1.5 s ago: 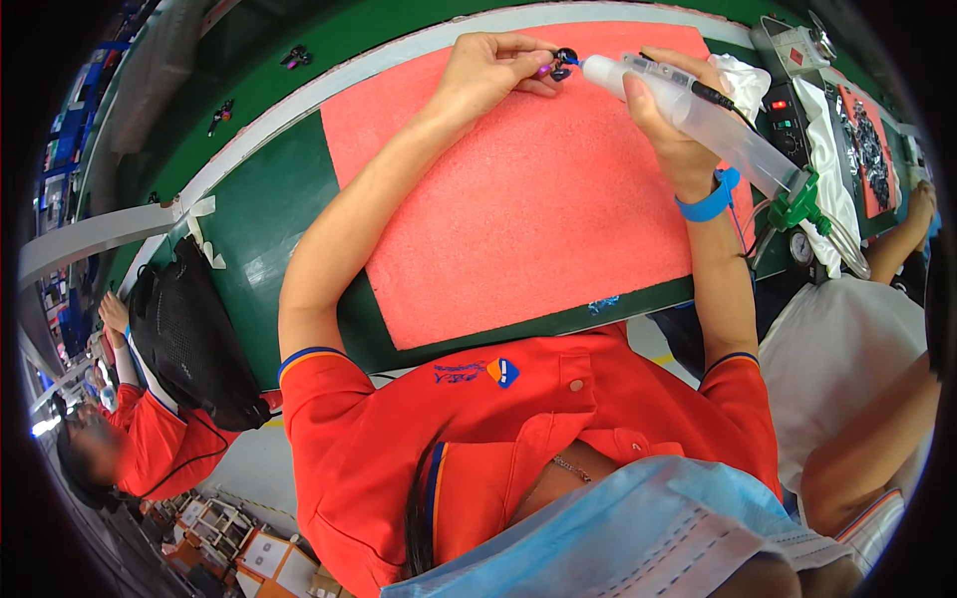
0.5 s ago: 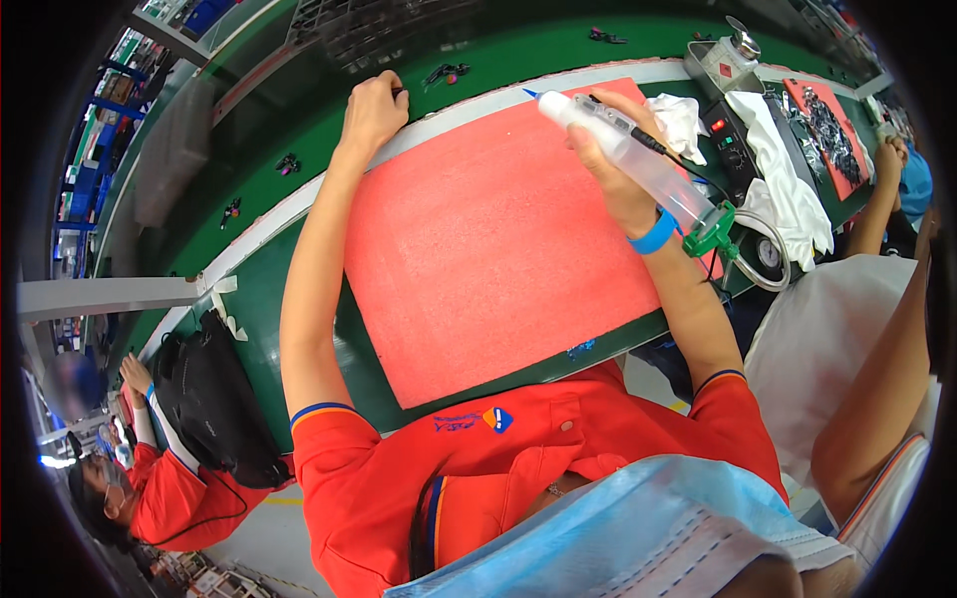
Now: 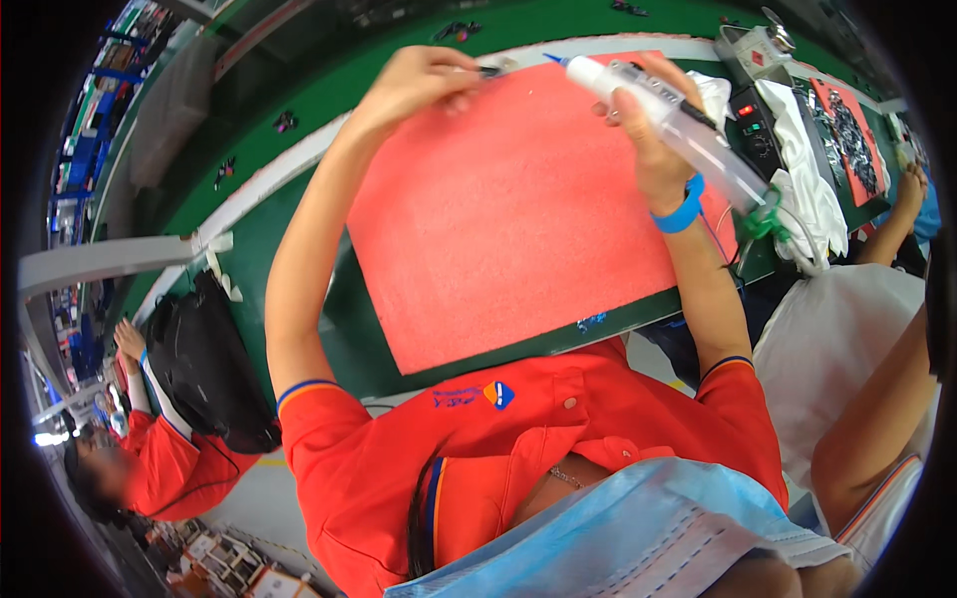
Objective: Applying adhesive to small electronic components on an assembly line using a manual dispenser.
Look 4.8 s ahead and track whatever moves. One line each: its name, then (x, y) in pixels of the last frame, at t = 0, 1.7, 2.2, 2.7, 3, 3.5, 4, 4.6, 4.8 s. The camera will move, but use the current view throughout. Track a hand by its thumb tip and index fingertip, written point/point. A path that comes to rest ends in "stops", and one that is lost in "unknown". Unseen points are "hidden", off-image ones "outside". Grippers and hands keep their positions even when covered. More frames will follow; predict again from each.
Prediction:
syringe glue dispenser with blue tip: (676, 129) (665, 125) (667, 121) (667, 119) (682, 118) (693, 111) (662, 131) (654, 128) (654, 126)
small black earbud assembly: (487, 70) (543, 100) (543, 102) (544, 101) (541, 96) (524, 100) stops
left hand: (479, 75)/(476, 74) (533, 104)/(532, 98) (533, 104)/(532, 99) (534, 103)/(532, 98) (529, 101)/(530, 94) (518, 96)/(528, 85) unknown
right hand: (619, 95)/(639, 58) (595, 96)/(611, 77) (595, 95)/(610, 78) (596, 95)/(612, 77) (635, 84)/(643, 62) (630, 96)/(639, 70) (593, 108)/(606, 78) (586, 107)/(597, 79) (586, 107)/(597, 79)

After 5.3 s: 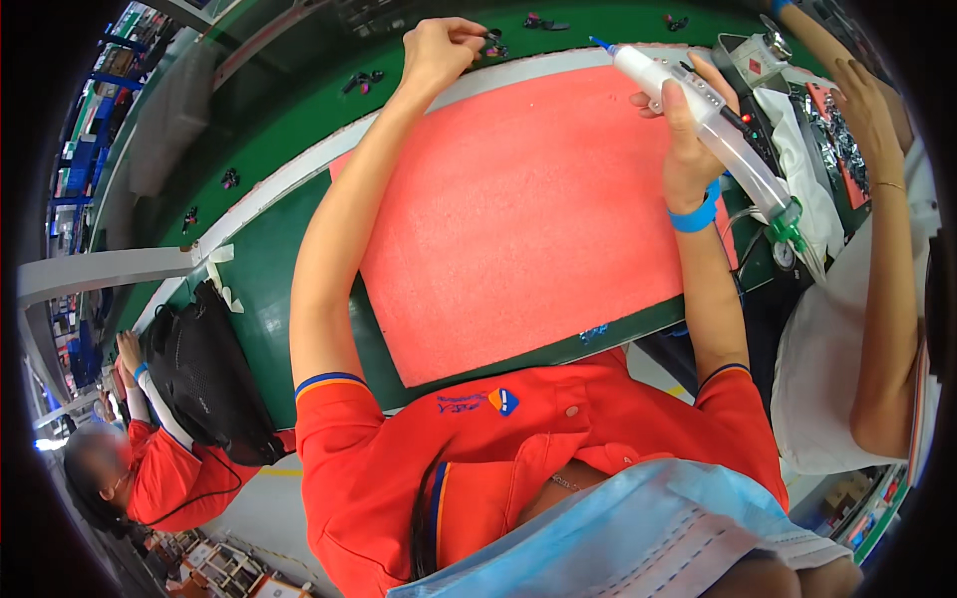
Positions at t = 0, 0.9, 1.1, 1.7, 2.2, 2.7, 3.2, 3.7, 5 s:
syringe glue dispenser with blue tip: (707, 127) (716, 124) (691, 118) (675, 138) (659, 140) (654, 139) (657, 141) (669, 139) (654, 152)
small black earbud assembly: (492, 45) (453, 42) stops
small black earbud assembly: (544, 22) (553, 38) (533, 111) (539, 108) (540, 109) (540, 111) (540, 111) (543, 113) (533, 120)
left hand: (476, 41)/(480, 34) (558, 44)/(557, 38) (527, 97)/(522, 101) (520, 104)/(521, 108) (524, 107)/(524, 109) (527, 108)/(524, 109) (524, 107)/(524, 109) (521, 108)/(525, 106) (526, 109)/(533, 107)
right hand: (665, 85)/(684, 57) (685, 82)/(697, 59) (663, 84)/(673, 58) (624, 108)/(638, 83) (601, 113)/(617, 88) (587, 114)/(602, 90) (590, 115)/(604, 93) (617, 112)/(638, 79) (587, 127)/(603, 95)

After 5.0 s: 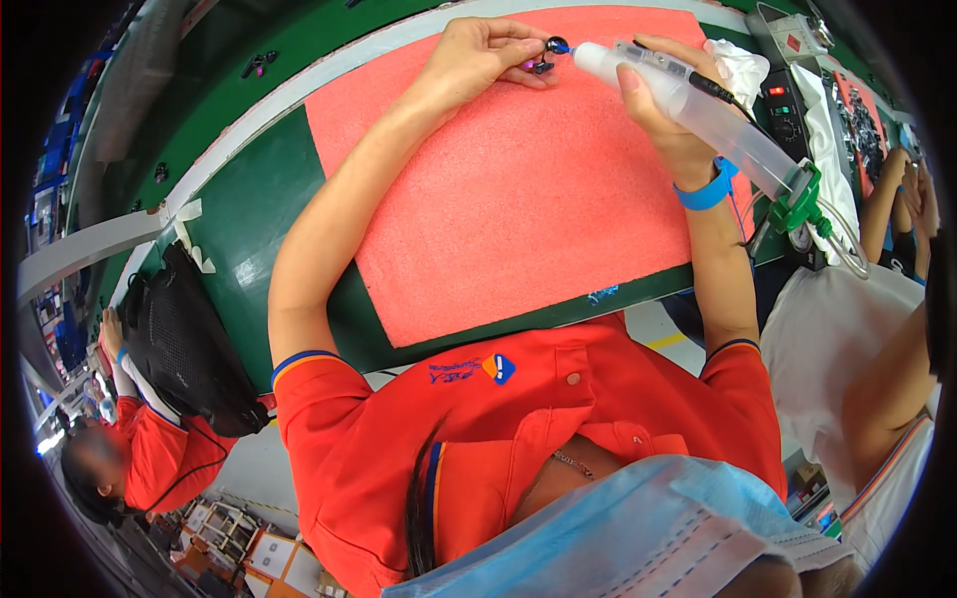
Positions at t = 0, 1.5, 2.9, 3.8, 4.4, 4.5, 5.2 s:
syringe glue dispenser with blue tip: (694, 109) (786, 99) (726, 100) (702, 105) (696, 105) (696, 104) (726, 125)
small black earbud assembly: (549, 54) (371, 1) stops
left hand: (543, 41)/(548, 41) outside (527, 44)/(530, 49) unknown
right hand: (618, 69)/(642, 37) (764, 39)/(784, 30) (683, 55)/(698, 22) (632, 65)/(653, 40) (624, 66)/(646, 41) (626, 66)/(647, 41) (673, 73)/(706, 44)

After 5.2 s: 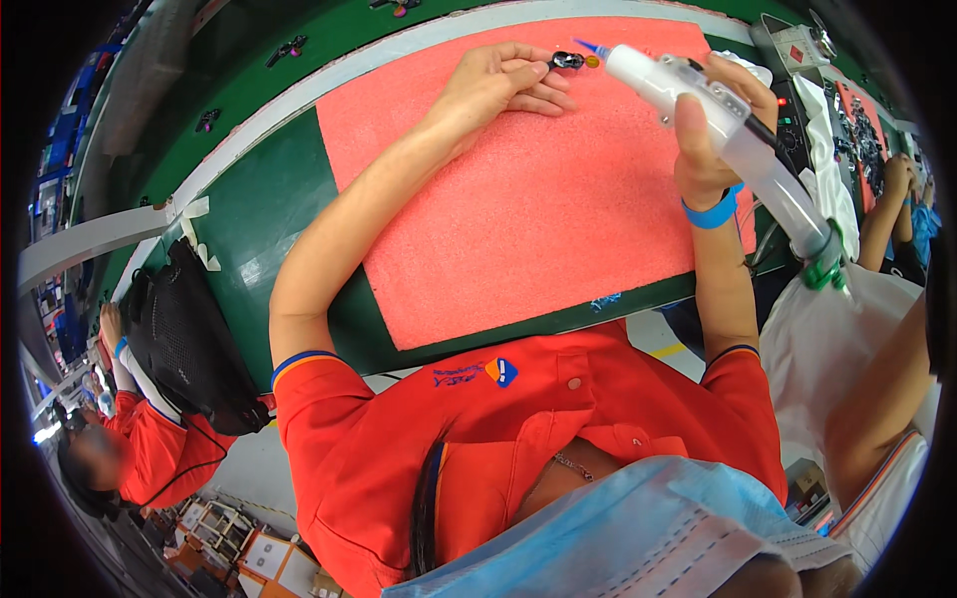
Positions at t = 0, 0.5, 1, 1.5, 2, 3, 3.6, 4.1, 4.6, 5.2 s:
syringe glue dispenser with blue tip: (730, 138) (739, 111) (706, 122) (703, 121) (700, 121) (731, 117) (717, 91) (689, 75) (690, 77) (702, 65)
small black earbud assembly: (567, 61) (560, 70) (552, 67) (554, 68) (554, 71) (528, 53) (569, 47) (609, 68) (603, 65) (502, 11)
left hand: (548, 59)/(556, 63) (548, 57)/(563, 62) (538, 53)/(553, 58) (543, 53)/(557, 59) (545, 55)/(558, 60) (531, 43)/(535, 51) (547, 45)/(534, 53) (567, 53)/(562, 56) (563, 56)/(556, 58) (491, 5)/(489, 8)
right hand: (679, 87)/(711, 58) (688, 72)/(716, 35) (643, 82)/(663, 51) unknown

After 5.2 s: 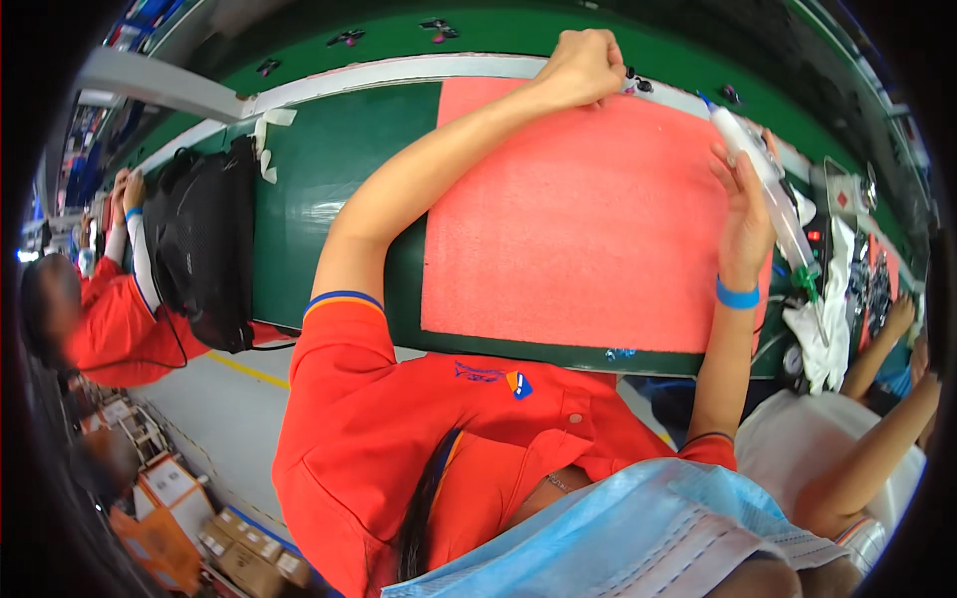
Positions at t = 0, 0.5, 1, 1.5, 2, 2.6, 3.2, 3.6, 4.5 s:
syringe glue dispenser with blue tip: (763, 182) (765, 185) (816, 223) (814, 215) (793, 209) (780, 214) (779, 215) (752, 219) (743, 215)
small black earbud assembly: (636, 82) (598, 35) stops
small black earbud assembly: hidden hidden (718, 88) (694, 103) (660, 123) (659, 144) (658, 142) (657, 134) hidden
left hand: (617, 70)/(614, 71) (589, 28)/(574, 24) (687, 75)/(680, 68) (704, 90)/(705, 86) (640, 110)/(639, 112) (642, 129)/(645, 135) stops
right hand: (744, 157)/(756, 128) (751, 157)/(762, 132) (822, 186)/(832, 171) (815, 171)/(830, 157) (781, 169)/(796, 150) (773, 179)/(774, 148) (768, 179)/(771, 148) (725, 180)/(735, 158) (706, 171)/(724, 154)

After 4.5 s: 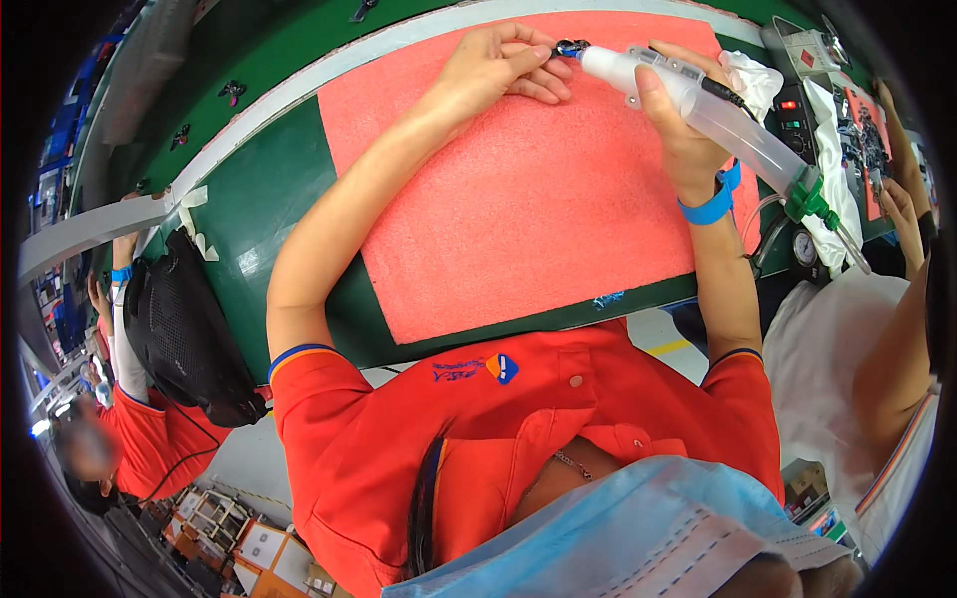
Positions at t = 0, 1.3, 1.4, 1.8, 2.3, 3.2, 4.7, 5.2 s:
syringe glue dispenser with blue tip: (700, 109) (702, 100) (705, 98) (754, 122) (729, 125) (699, 116) (735, 91) (736, 91)
small black earbud assembly: hidden hidden hidden (573, 38) (546, 46) (556, 55) (586, 67) hidden
right hand: (637, 70)/(652, 44) (641, 67)/(652, 44) (642, 67)/(654, 42) (714, 72)/(748, 44) (674, 77)/(692, 42) (634, 79)/(652, 45) (694, 38)/(714, 13) (693, 51)/(711, 18)

